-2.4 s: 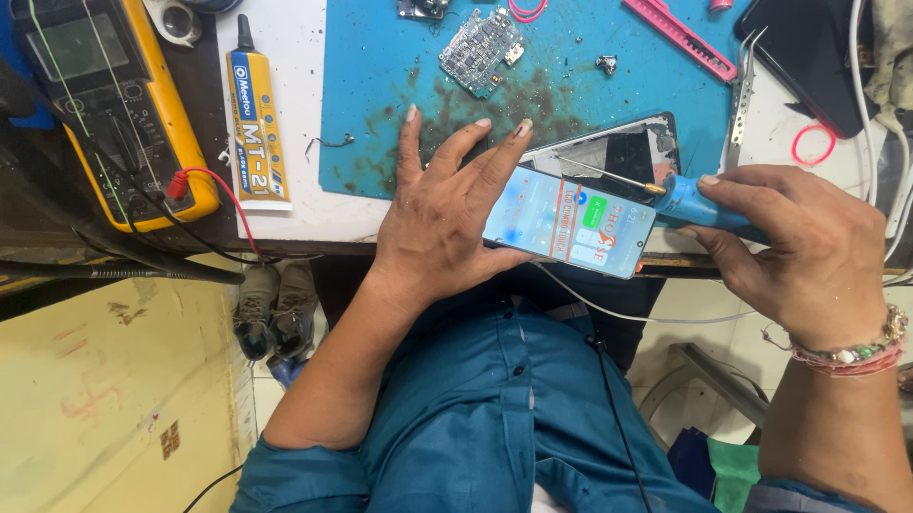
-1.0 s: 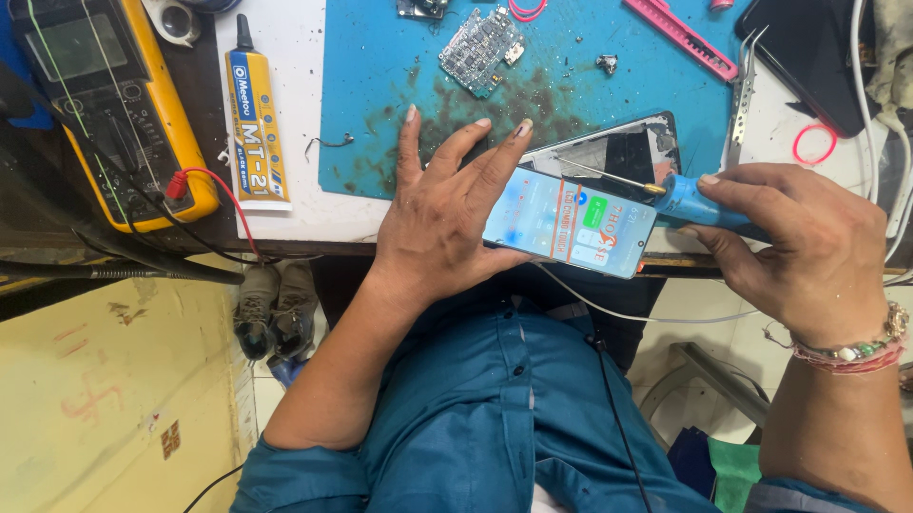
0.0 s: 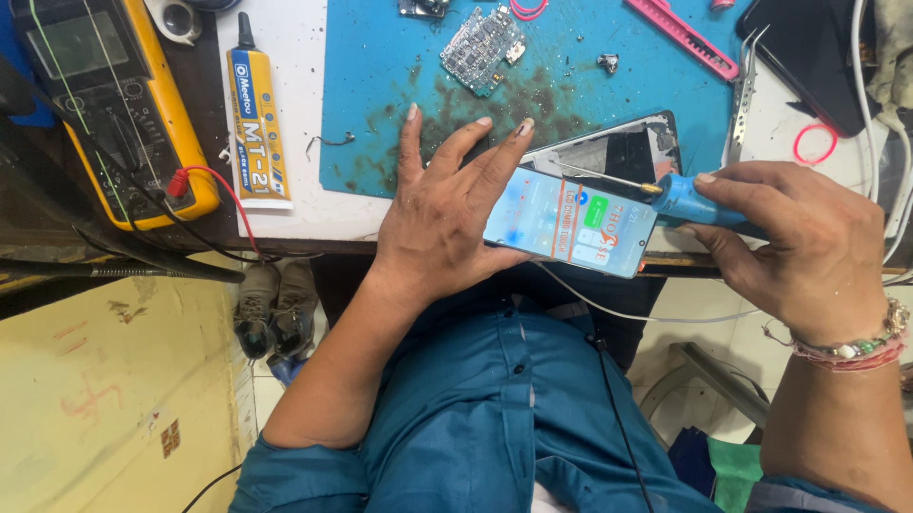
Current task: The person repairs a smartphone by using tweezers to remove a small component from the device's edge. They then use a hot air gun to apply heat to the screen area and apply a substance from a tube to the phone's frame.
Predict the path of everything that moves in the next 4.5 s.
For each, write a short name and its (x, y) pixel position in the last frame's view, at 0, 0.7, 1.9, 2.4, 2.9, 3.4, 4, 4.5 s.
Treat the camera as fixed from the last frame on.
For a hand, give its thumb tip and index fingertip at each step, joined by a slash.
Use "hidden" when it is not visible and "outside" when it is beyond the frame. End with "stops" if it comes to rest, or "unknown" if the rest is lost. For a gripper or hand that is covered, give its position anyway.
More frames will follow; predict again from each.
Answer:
blue rotary glue remover tool: (695, 204) (695, 205) (757, 198) (783, 201) (781, 205) (827, 143) (837, 154) (837, 154)
replacement phone screen with blue printed film: (564, 219) (563, 220) (564, 218) (564, 218) (566, 219) (565, 220) (542, 196) (534, 189)
opened smartphone body: (592, 164) (592, 166) (590, 164) (591, 163) (593, 165) (594, 164) (576, 144) (564, 133)
left hand: (538, 265)/(523, 126) (536, 264)/(525, 126) (536, 262)/(524, 126) (536, 262)/(523, 128) (536, 259)/(527, 128) (533, 261)/(534, 140) (506, 241)/(508, 111) (596, 262)/(577, 154)
right hand: (698, 229)/(708, 184) (704, 231)/(709, 186) (749, 220)/(779, 190) (776, 230)/(813, 206) (766, 231)/(815, 210) (779, 188)/(830, 151) (645, 199)/(655, 188) (740, 132)/(755, 132)

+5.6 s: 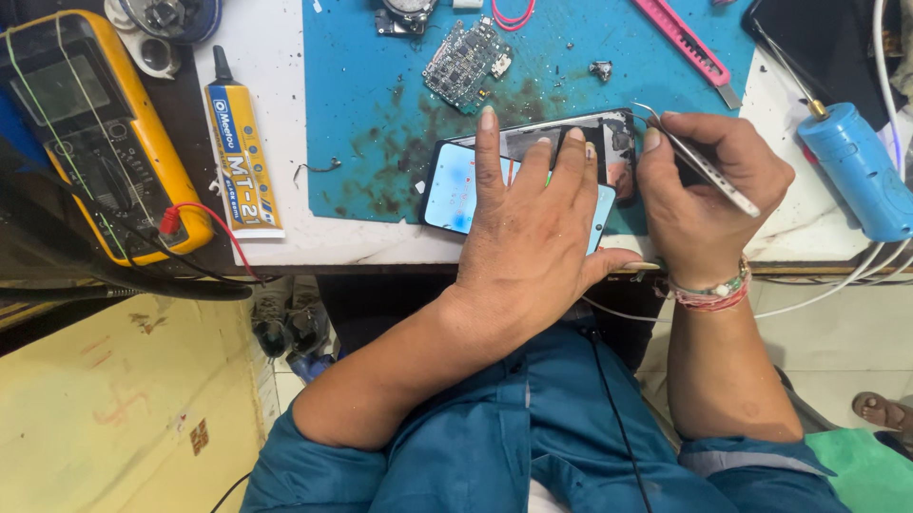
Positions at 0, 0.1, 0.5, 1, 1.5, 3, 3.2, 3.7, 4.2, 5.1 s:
curved metal tweezers: (699, 162) (693, 167) (672, 178) (684, 164) (671, 171) (669, 158) (645, 141) (639, 143) (669, 140) (613, 134)
opened smartphone body: (545, 145) (544, 145) (542, 146) (544, 148) (545, 146) (537, 148) (531, 144) (531, 144) (532, 147) (522, 148)
left hand: (630, 262)/(580, 147) (627, 261)/(581, 145) (617, 262)/(581, 148) (606, 255)/(581, 149) (604, 250)/(580, 146) (610, 260)/(582, 149) (614, 255)/(578, 142) (616, 254)/(576, 146) (616, 257)/(577, 144) (622, 262)/(572, 154)
right hand: (655, 122)/(667, 125) (655, 130)/(665, 132) (647, 141)/(654, 133) (647, 133)/(655, 129) (635, 134)/(642, 130) (612, 150)/(620, 124) (583, 141)/(588, 121) (574, 143)/(581, 126) (610, 135)/(617, 129) (559, 152)/(556, 127)

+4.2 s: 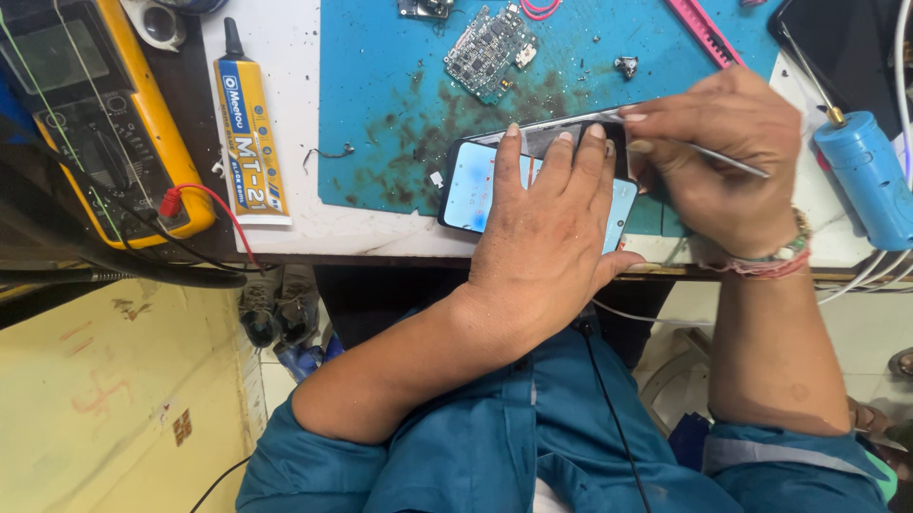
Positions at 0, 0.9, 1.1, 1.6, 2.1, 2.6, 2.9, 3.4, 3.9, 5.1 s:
curved metal tweezers: (692, 145) (641, 139) (607, 126) (615, 126) (619, 132) (750, 113) (775, 179) (636, 296) (694, 258) (634, 273)
replacement phone screen with blue printed film: (538, 195) (535, 202) (533, 198) (534, 194) (536, 189) (534, 194) (536, 199) (484, 195) (450, 178) (446, 167)
opened smartphone body: (553, 145) (544, 146) (531, 141) (531, 139) (529, 135) (561, 141) (564, 151) (532, 168) (510, 164) (510, 160)
left hand: (633, 262)/(601, 145) (638, 267)/(595, 155) (637, 264)/(590, 165) (637, 261)/(586, 167) (637, 260)/(586, 164) (640, 260)/(601, 136) (640, 259)/(602, 145) (591, 240)/(574, 183) (575, 257)/(556, 194) (558, 254)/(548, 195)
right hand: (636, 137)/(644, 132) (585, 152)/(585, 127) (556, 149)/(553, 124) (557, 146)/(553, 123) (588, 136)/(566, 123) (682, 104)/(695, 92) (718, 145)/(721, 118) (612, 268)/(629, 230) (674, 217)/(675, 197) (599, 240)/(607, 230)

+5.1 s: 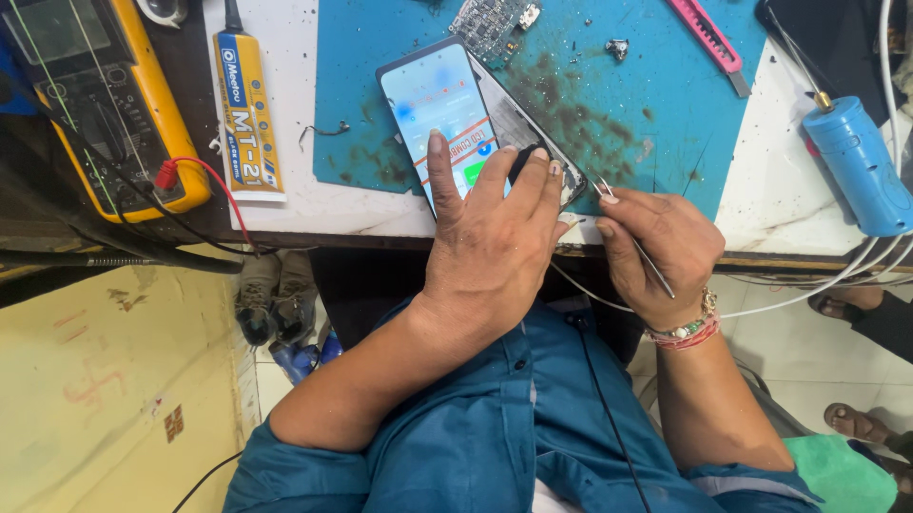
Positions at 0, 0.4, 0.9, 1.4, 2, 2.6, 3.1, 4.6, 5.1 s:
curved metal tweezers: (635, 242) (619, 213) (618, 205) (583, 157) (547, 108) (542, 100) (652, 240) (633, 220) (619, 196)
replacement phone screen with blue printed film: (449, 137) (446, 135) (457, 136) (463, 137) (463, 131) stops
left hand: (559, 224)/(550, 165) (554, 220)/(548, 164) (554, 213)/(547, 166) (547, 213)/(545, 163) (544, 215)/(544, 167) (546, 217)/(545, 165) (550, 217)/(552, 160) (554, 215)/(550, 162) (544, 212)/(550, 158)
right hand: (599, 211)/(608, 199) (581, 190)/(585, 168) (574, 173)/(570, 148) (531, 127)/(523, 98) (512, 101)/(504, 74) (507, 85)/(500, 59) (614, 204)/(622, 186) (599, 190)/(605, 177) (584, 168)/(585, 152)

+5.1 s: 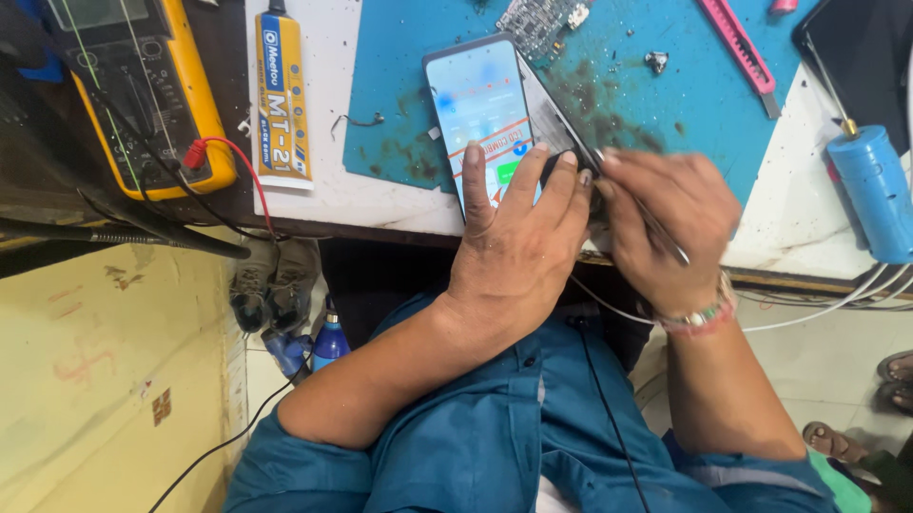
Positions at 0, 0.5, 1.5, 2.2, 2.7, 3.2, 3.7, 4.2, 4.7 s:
curved metal tweezers: (646, 214) (612, 128) (725, 119) stops
replacement phone screen with blue printed film: (486, 135) (490, 138) (486, 137) (485, 141) (485, 141) (522, 166) (558, 172) (580, 161) (601, 126)
opened smartphone body: (544, 127) (544, 124) (552, 130) (552, 151) (552, 151) (579, 141) (602, 138) (600, 123) (590, 183)
yellow MT-2 glue tube: (282, 95) (282, 95) (282, 95) (282, 95) (282, 95) (282, 95) (282, 95) (282, 95) (284, 77)
left hand: (569, 224)/(579, 172) (571, 224)/(579, 178) (582, 243)/(576, 181) (382, 220)/(409, 181) (411, 213)/(405, 159) (419, 197)/(399, 151) (444, 184)/(420, 153) (439, 180)/(415, 155) (308, 104)/(234, 52)
right hand: (614, 184)/(617, 169) (569, 116)/(575, 99) (707, 178)/(769, 143) (731, 217)/(765, 206) (541, 256)/(629, 162) (616, 225)/(651, 120) (572, 260)/(652, 180) (617, 235)/(677, 129) (655, 166)/(690, 74)

